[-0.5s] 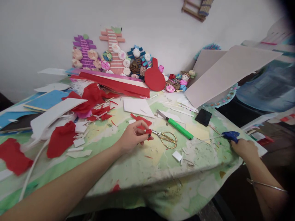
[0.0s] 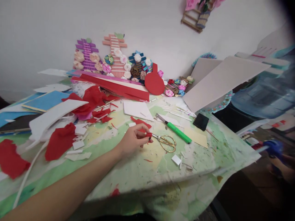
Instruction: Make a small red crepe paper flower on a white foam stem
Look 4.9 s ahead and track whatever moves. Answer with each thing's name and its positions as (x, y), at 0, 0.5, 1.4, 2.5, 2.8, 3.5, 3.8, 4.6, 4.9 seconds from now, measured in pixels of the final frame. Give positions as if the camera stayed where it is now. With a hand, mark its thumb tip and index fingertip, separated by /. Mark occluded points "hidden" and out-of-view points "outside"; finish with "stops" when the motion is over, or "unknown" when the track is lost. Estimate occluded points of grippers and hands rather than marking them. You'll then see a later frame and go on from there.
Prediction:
blue hot glue gun: (232, 146) (243, 158) (179, 157) (182, 159) (205, 152) (224, 142) (223, 144) stops
small red paper-wrapped foam piece: (149, 135) (150, 136) (150, 138) (151, 138) (150, 136) (150, 135) (151, 139) (152, 143) (152, 143)
left hand: (152, 138)/(149, 134) (151, 141)/(149, 136) (152, 142)/(151, 138) (152, 142)/(150, 138) (151, 140)/(150, 136) (151, 138)/(150, 135) (152, 141)/(152, 139) (151, 146)/(155, 144) (151, 146)/(155, 144)

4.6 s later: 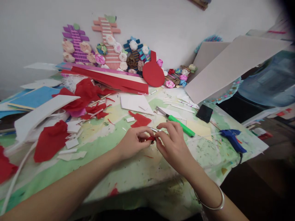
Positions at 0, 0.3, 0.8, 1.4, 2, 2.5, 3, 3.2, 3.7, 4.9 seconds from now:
small red paper-wrapped foam piece: (151, 139) (151, 139) (151, 139) (151, 138) (152, 141) (154, 140) (154, 137) (155, 137) (156, 140) (153, 133)
left hand: (151, 142)/(155, 140) (151, 142)/(155, 140) (151, 141)/(154, 139) (152, 140)/(153, 138) (154, 143)/(155, 142) (155, 143)/(154, 141) (155, 141)/(154, 135) (156, 140)/(155, 135) (155, 143)/(154, 136) (152, 135)/(154, 132)
right hand: (160, 137)/(156, 138) (159, 137)/(156, 138) (159, 139)/(154, 139) (167, 137)/(162, 134) (156, 140)/(158, 140) (159, 141)/(158, 140) (173, 143)/(171, 154) (169, 140)/(165, 144) (160, 142)/(157, 143) (156, 130)/(155, 132)

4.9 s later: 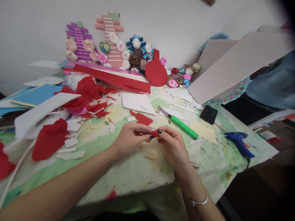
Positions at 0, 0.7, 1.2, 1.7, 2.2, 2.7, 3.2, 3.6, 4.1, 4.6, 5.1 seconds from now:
small red paper-wrapped foam piece: (155, 134) (154, 134) (155, 134) (155, 132) (157, 135) (152, 132) (152, 131) (154, 134) (151, 129) (153, 134) (151, 130)
left hand: (154, 137)/(155, 133) (154, 137)/(155, 134) (156, 137)/(156, 133) (155, 137)/(154, 132) (156, 140)/(157, 135) (155, 136)/(152, 132) (155, 136)/(150, 133) (157, 141)/(154, 135) (153, 134)/(149, 130) (154, 140)/(153, 134) (153, 136)/(151, 130)
right hand: (158, 131)/(157, 133) (158, 131)/(157, 134) (160, 133)/(158, 133) (156, 136)/(157, 131) (160, 134)/(158, 131) (171, 133)/(165, 126) (160, 135)/(151, 134) (157, 136)/(151, 138) (166, 133)/(164, 134) (155, 138)/(155, 145) (165, 136)/(164, 142)

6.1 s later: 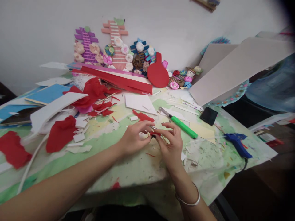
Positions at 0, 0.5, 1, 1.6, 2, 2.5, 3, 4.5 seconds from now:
small red paper-wrapped foam piece: (155, 133) (156, 134) (153, 127) (155, 132) (153, 127) (152, 127) (153, 130) (122, 114)
left hand: (150, 136)/(155, 126) (152, 137)/(155, 127) (152, 130)/(150, 124) (154, 133)/(153, 129) (152, 130)/(149, 126) (151, 130)/(149, 126) (148, 131)/(152, 126) (122, 108)/(126, 103)
right hand: (158, 133)/(155, 129) (166, 132)/(162, 134) (177, 131)/(169, 135) (158, 134)/(155, 133) (169, 132)/(166, 131) (171, 130)/(169, 127) (155, 132)/(156, 133) (160, 135)/(160, 138)

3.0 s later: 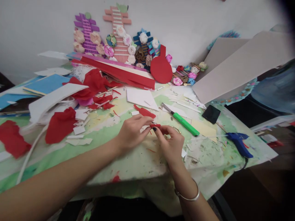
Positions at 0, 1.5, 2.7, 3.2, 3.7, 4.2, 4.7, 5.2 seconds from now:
small red paper-wrapped foam piece: (155, 126) (123, 108) (121, 107) hidden hidden hidden hidden hidden
gold-handled scissors: (173, 129) (173, 129) (173, 129) (165, 132) (169, 124) (178, 114) stops
angular red crepe paper scrap: (145, 112) (145, 112) (145, 112) (145, 112) (145, 112) (145, 112) (153, 107) (158, 99)
small white foam rectangle: (135, 113) (135, 113) (135, 113) (135, 113) (135, 113) (136, 114) (142, 111) (144, 111)
left hand: (150, 126)/(154, 122) (123, 102)/(127, 97) (144, 123)/(147, 124) (132, 108)/(135, 106) (125, 106)/(130, 104) (137, 115)/(137, 112) (143, 110)/(142, 110) (145, 111)/(143, 104)
right hand: (157, 128)/(158, 129) (162, 131)/(162, 134) (153, 138)/(153, 143) (160, 129)/(160, 127) (163, 116)/(163, 117) (154, 111)/(155, 109) (152, 111)/(151, 113) (156, 107)/(152, 104)

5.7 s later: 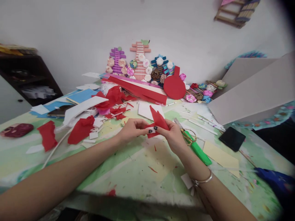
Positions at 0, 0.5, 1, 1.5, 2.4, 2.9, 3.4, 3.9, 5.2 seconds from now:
angular red crepe paper scrap: (157, 123) (151, 126) (151, 123) (150, 122) (149, 125) (150, 125) (150, 127) (149, 128) (151, 129)
small white foam rectangle: (152, 130) (154, 140) (154, 133) (154, 130) (153, 131) (153, 131) (153, 133) (153, 135) (154, 136)
left hand: (153, 130)/(151, 129) (156, 139)/(151, 140) (155, 140)/(156, 133) (155, 136)/(154, 131) (153, 139)/(156, 129) (154, 139)/(157, 128) (154, 135)/(155, 129) stops
right hand: (155, 127)/(155, 124) (156, 126)/(153, 126) (155, 130)/(155, 126) (156, 128)/(157, 125) (155, 132)/(157, 123) (157, 133)/(157, 124) (156, 134)/(156, 125) (156, 136)/(154, 126) (158, 131)/(157, 125)

